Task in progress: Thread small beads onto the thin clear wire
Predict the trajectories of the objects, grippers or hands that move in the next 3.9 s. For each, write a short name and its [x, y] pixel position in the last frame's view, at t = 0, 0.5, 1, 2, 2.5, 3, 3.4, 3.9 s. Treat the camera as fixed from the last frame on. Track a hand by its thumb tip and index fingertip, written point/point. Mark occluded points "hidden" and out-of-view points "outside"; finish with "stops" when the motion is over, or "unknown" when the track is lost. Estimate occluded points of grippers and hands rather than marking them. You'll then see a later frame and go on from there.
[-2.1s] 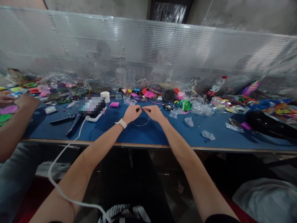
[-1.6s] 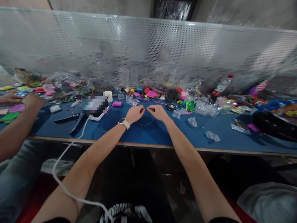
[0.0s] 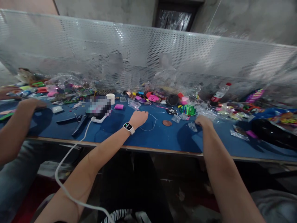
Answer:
thin clear wire: [155, 126] [154, 125] [154, 125] [150, 127] [151, 113] [151, 112] [151, 111] [153, 109]
left hand: [146, 115]/[145, 116] [146, 115]/[145, 116] [146, 115]/[145, 116] [145, 115]/[143, 117] [131, 103]/[127, 97] [143, 112]/[147, 107] [136, 103]/[140, 106] [140, 111]/[143, 106]

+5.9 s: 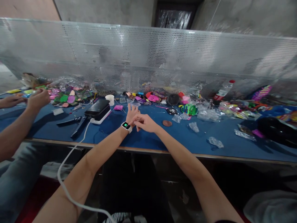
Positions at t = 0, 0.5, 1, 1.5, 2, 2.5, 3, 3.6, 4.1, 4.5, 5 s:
thin clear wire: [130, 120] [121, 118] [135, 116] [153, 112] [153, 111] [152, 116] [155, 110] [159, 96] [150, 112] [149, 115] [149, 116]
right hand: [133, 123]/[133, 123] [133, 124]/[131, 124] [135, 118]/[133, 117] [152, 113]/[153, 115] [151, 111]/[155, 114] [149, 114]/[146, 115] [156, 112]/[156, 114] [155, 102]/[155, 104] [151, 104]/[152, 106] [152, 105]/[151, 106] [150, 107]/[150, 109]

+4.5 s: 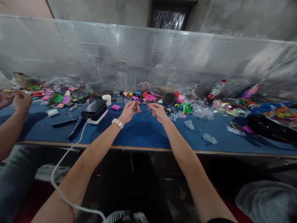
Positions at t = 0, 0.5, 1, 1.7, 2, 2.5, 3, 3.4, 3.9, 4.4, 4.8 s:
thin clear wire: [145, 114] [145, 116] [144, 117] [149, 121] [148, 119] [146, 121] [146, 129] [145, 129] [144, 128] stops
left hand: [136, 100]/[139, 103] [137, 101]/[140, 103] [135, 100]/[139, 102] [142, 107]/[144, 108] [140, 105]/[141, 108] [140, 106]/[140, 110] [144, 114]/[144, 118] [143, 116]/[145, 116] [143, 114]/[144, 116] [143, 114]/[143, 116] [144, 113]/[140, 114]
right hand: [148, 104]/[147, 106] [147, 107]/[147, 108] [146, 108]/[145, 109] [150, 104]/[148, 105] [151, 103]/[151, 105] [154, 100]/[152, 105] [145, 106]/[145, 108] [145, 106]/[147, 107] [143, 110]/[144, 112] stops

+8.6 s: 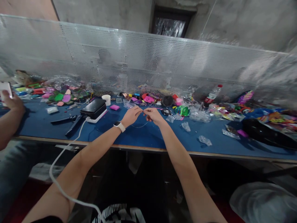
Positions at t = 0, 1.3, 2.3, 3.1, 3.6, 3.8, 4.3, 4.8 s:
thin clear wire: [141, 126] [146, 127] [143, 123] [142, 122] [142, 115] [142, 115] [141, 124] [142, 114]

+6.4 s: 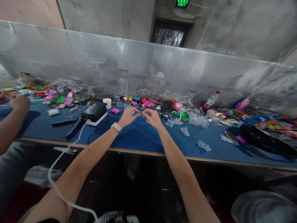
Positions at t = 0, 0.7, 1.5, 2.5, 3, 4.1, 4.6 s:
thin clear wire: [141, 123] [141, 116] [141, 117] [141, 118] [142, 116] [145, 115] [141, 110]
left hand: [141, 113]/[140, 114] [140, 115]/[140, 117] [140, 116]/[140, 117] [139, 118]/[139, 120] [139, 117]/[140, 118] [142, 119]/[145, 119] [142, 118]/[142, 119]
right hand: [142, 112]/[142, 114] [142, 114]/[141, 115] [142, 114]/[141, 115] [141, 116]/[140, 118] [143, 116]/[141, 117] [143, 114]/[145, 120] [143, 114]/[143, 114]

